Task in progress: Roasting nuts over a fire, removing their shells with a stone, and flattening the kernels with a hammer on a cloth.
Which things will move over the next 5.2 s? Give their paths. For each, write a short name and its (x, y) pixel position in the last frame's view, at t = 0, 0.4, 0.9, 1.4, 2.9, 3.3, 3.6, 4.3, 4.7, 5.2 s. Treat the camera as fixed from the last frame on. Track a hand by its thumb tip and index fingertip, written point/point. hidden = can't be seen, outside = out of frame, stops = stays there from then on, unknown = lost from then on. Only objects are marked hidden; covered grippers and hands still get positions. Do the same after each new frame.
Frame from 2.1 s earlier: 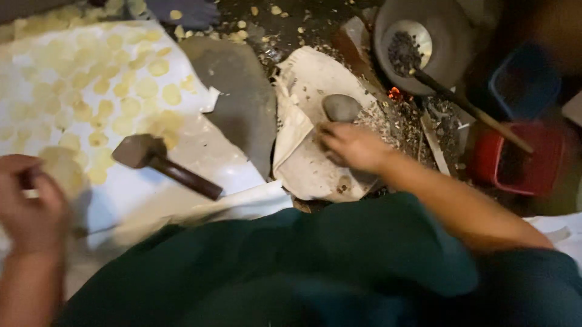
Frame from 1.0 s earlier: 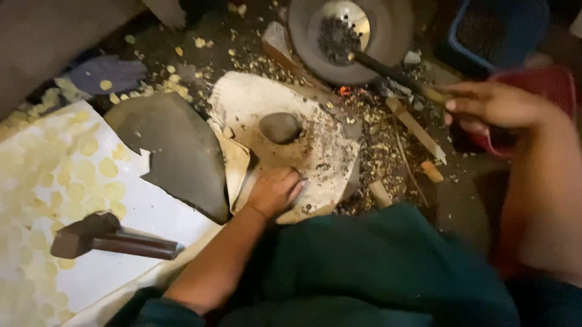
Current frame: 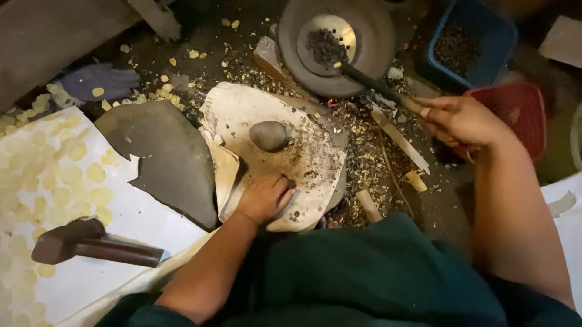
round grey stone: (269, 136) (269, 136) (269, 136) (269, 136) (294, 162) (297, 170) (287, 169) (288, 172) (283, 166) (281, 172)
left hand: (293, 192)/(286, 186) (292, 191)/(285, 186) (291, 191)/(286, 186) (288, 189)/(272, 169) (257, 189)/(256, 181) (261, 187)/(259, 181) (265, 193)/(256, 180) (260, 186)/(255, 178) (253, 197)/(242, 176) (253, 186)/(247, 178)
right hand: (426, 112)/(416, 100) (341, 60)/(352, 49) (309, 52)/(317, 39) (311, 94)/(309, 99) (282, 173)/(287, 149) (285, 187)/(285, 163) (278, 184)/(278, 160) (279, 185)/(283, 163) (269, 185)/(268, 162) (269, 189)/(270, 165)

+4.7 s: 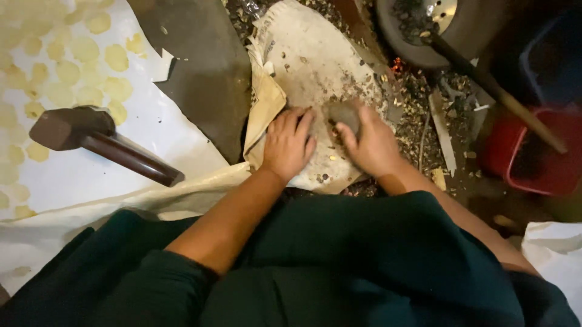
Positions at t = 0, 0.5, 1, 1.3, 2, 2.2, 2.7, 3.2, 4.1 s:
round grey stone: (344, 115) (340, 122) (341, 109) (343, 113) (338, 115) (338, 123) (346, 113) (333, 125) (326, 119)
left hand: (311, 135)/(311, 109) (316, 124)/(314, 113) (306, 130)/(310, 115) (317, 125)/(314, 117) (303, 130)/(306, 116) (312, 127)/(313, 119) (307, 128)/(310, 111) (312, 122)/(310, 114) (305, 127)/(301, 116)
right hand: (333, 129)/(341, 104) (333, 133)/(342, 108) (336, 118)/(347, 92) (336, 134)/(341, 108) (336, 122)/(349, 100) (334, 132)/(344, 109) (342, 121)/(351, 96) (330, 135)/(340, 109) (323, 136)/(326, 108)

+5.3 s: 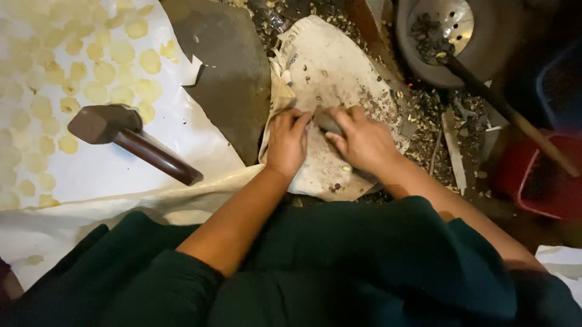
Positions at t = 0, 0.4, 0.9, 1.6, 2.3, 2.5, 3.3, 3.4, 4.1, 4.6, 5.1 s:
round grey stone: (327, 121) (332, 109) (339, 120) (327, 126) (327, 111) (324, 114) (357, 101) stops
left hand: (307, 130)/(310, 113) (312, 132)/(311, 119) (316, 132)/(311, 121) (308, 135)/(303, 118) (312, 138)/(300, 112) (311, 138)/(300, 113) (307, 140)/(303, 115) (306, 140)/(303, 115) (309, 149)/(303, 126) (321, 142)/(326, 125) (321, 138)/(329, 128)
right hand: (329, 135)/(333, 107) (329, 117)/(340, 94) (335, 137)/(342, 112) (328, 139)/(333, 116) (326, 127)/(335, 102) (327, 132)/(325, 110) (315, 127)/(309, 113) (325, 127)/(322, 115) (362, 138)/(357, 131) (361, 148)/(358, 135) (356, 147)/(353, 135)

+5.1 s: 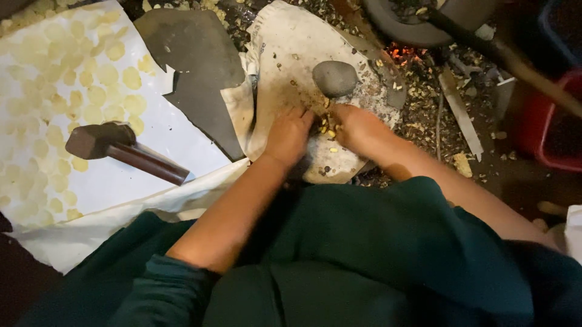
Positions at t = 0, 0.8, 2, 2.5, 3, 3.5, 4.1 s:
dark hammer with square head: (116, 150) (116, 150) (116, 150) (116, 150) (116, 150) (148, 148) (177, 96)
handful of yellow nut kernels: (327, 128) (327, 128) (287, 115) (292, 125) (200, 95) (110, 130) (40, 157)
left hand: (305, 127)/(312, 116) (296, 110)/(299, 113) (278, 90)/(291, 89) (285, 106)/(294, 108) (183, 57)/(203, 64) (77, 122)/(79, 115) (119, 121)/(117, 118)
right hand: (341, 131)/(337, 120) (341, 132)/(341, 121) (333, 132)/(333, 123) (322, 134)/(321, 125) (292, 93)/(292, 71) (140, 164)/(148, 138) (172, 107)/(182, 82)

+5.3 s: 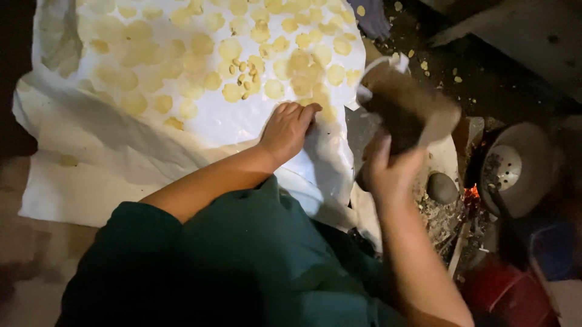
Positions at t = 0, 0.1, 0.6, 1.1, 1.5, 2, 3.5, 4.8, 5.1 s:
dark hammer with square head: (402, 118) (360, 136) (339, 132) (345, 132) (359, 113) (400, 112) (338, 112) (307, 105) (321, 93)
left hand: (306, 123)/(314, 109) (301, 120)/(308, 105) (277, 95)/(264, 62) (274, 95)/(272, 82) (265, 106)/(262, 97) (303, 122)/(302, 118) (268, 122)/(251, 87) (227, 103)/(230, 88) (206, 102)/(213, 86)
right hand: (370, 134)/(390, 117) (352, 144)/(366, 127) (333, 137)/(353, 122) (338, 137)/(360, 126) (343, 128)/(362, 118) (360, 131)/(365, 123) (322, 133)/(339, 123) (302, 124)/(321, 107) (303, 112)/(323, 98)

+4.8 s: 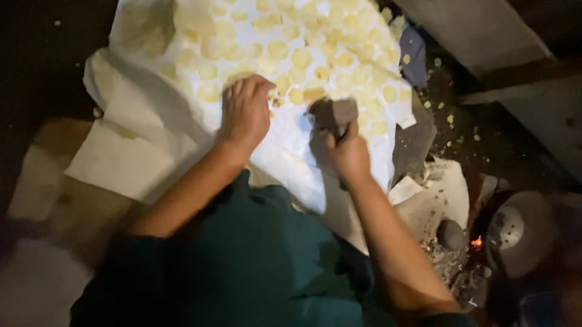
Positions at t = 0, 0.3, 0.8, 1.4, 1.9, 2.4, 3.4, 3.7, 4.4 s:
dark hammer with square head: (336, 122) (356, 114) (355, 168) (370, 147) (335, 146) (363, 117) (332, 106) (315, 114) (291, 111)
left hand: (268, 103)/(274, 90) (248, 98)/(258, 85) (257, 99)/(262, 91) (303, 132)/(306, 127) (263, 100)/(267, 90) (280, 99)/(278, 89) (263, 103)/(264, 88) (270, 110)/(268, 96) (252, 93)/(253, 86)
right hand: (329, 138)/(350, 126) (336, 128)/(356, 118) (344, 176)/(362, 169) (359, 162)/(372, 153) (324, 164)/(347, 152) (341, 141)/(356, 135) (317, 127)/(332, 120) (314, 129)/(333, 119) (293, 124)/(309, 112)

